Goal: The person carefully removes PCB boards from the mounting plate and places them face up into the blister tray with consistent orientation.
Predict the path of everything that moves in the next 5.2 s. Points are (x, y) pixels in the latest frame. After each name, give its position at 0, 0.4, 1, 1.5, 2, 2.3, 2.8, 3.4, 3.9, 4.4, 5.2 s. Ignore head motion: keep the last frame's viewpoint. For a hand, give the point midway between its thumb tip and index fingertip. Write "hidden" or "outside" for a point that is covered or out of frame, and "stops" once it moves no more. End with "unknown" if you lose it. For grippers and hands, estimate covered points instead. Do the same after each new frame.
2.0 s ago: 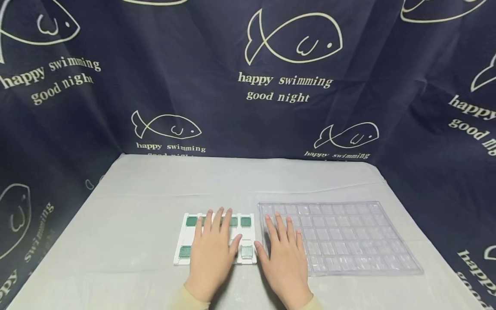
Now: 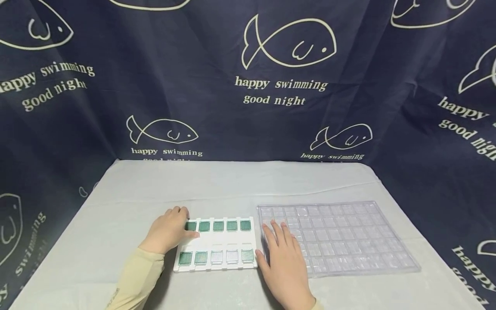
small green PCB board: (246, 225) (246, 225) (246, 225) (246, 225) (245, 225) (245, 225) (245, 225) (245, 224) (245, 224) (250, 219) (261, 212)
right hand: (265, 239) (269, 234) (259, 217) (248, 224) (248, 227) (248, 227) (248, 227) (248, 227) (247, 226) (253, 221) (263, 215)

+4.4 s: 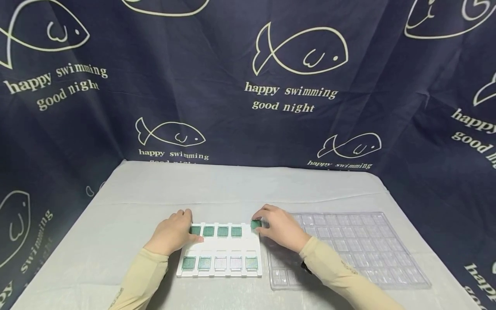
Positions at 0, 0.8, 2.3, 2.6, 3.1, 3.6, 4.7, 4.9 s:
small green PCB board: (256, 225) (267, 219) (272, 219) stops
right hand: (259, 227) (269, 221) (275, 221) stops

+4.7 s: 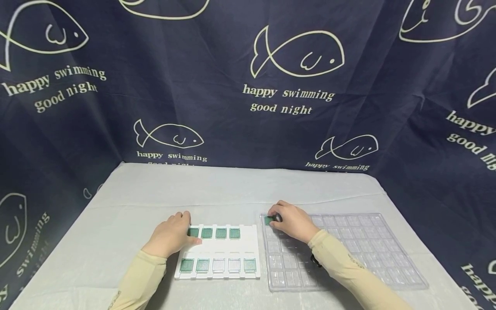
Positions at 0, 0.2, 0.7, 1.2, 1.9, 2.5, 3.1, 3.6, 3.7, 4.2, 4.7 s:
right hand: (274, 222) (272, 221) (261, 219) (246, 223) (238, 235) stops

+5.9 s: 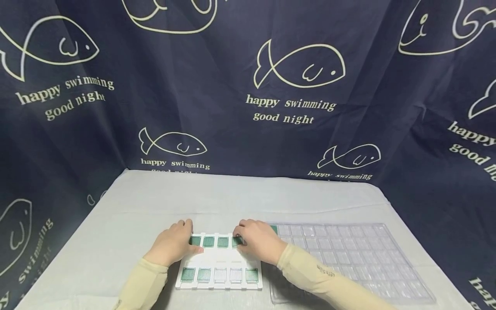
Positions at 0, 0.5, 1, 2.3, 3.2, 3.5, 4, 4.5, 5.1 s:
small green PCB board: (237, 241) (240, 239) (241, 238) (256, 232) (272, 225) (277, 225) (284, 227) stops
right hand: (241, 243) (242, 242) (244, 241) (257, 236) (276, 228) (280, 227) (287, 229) stops

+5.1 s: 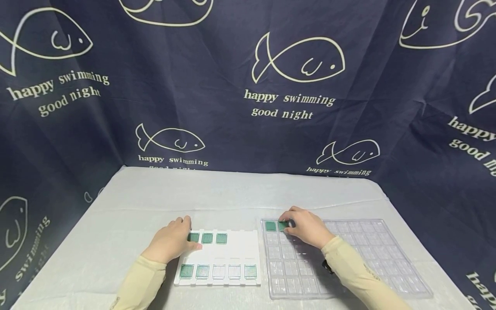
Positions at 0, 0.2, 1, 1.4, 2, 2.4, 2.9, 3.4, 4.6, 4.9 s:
right hand: (287, 228) (287, 227) (287, 228) (287, 228) (287, 227) (284, 226) (273, 223) (257, 222) (224, 233) (223, 238)

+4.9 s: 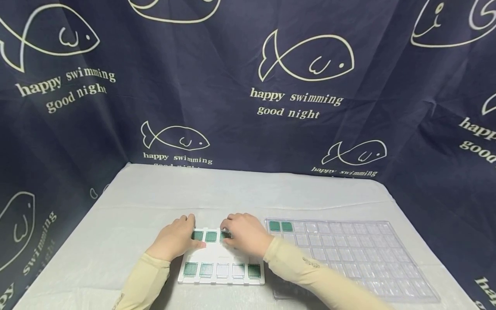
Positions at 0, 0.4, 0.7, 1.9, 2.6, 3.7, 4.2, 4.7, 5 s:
small green PCB board: (226, 236) (226, 236) (226, 236) (226, 236) (226, 235) (229, 234) (236, 232) (247, 229) (253, 227)
right hand: (227, 237) (228, 239) (229, 239) (230, 237) (229, 238) (231, 236) (239, 235) (250, 233) (256, 231)

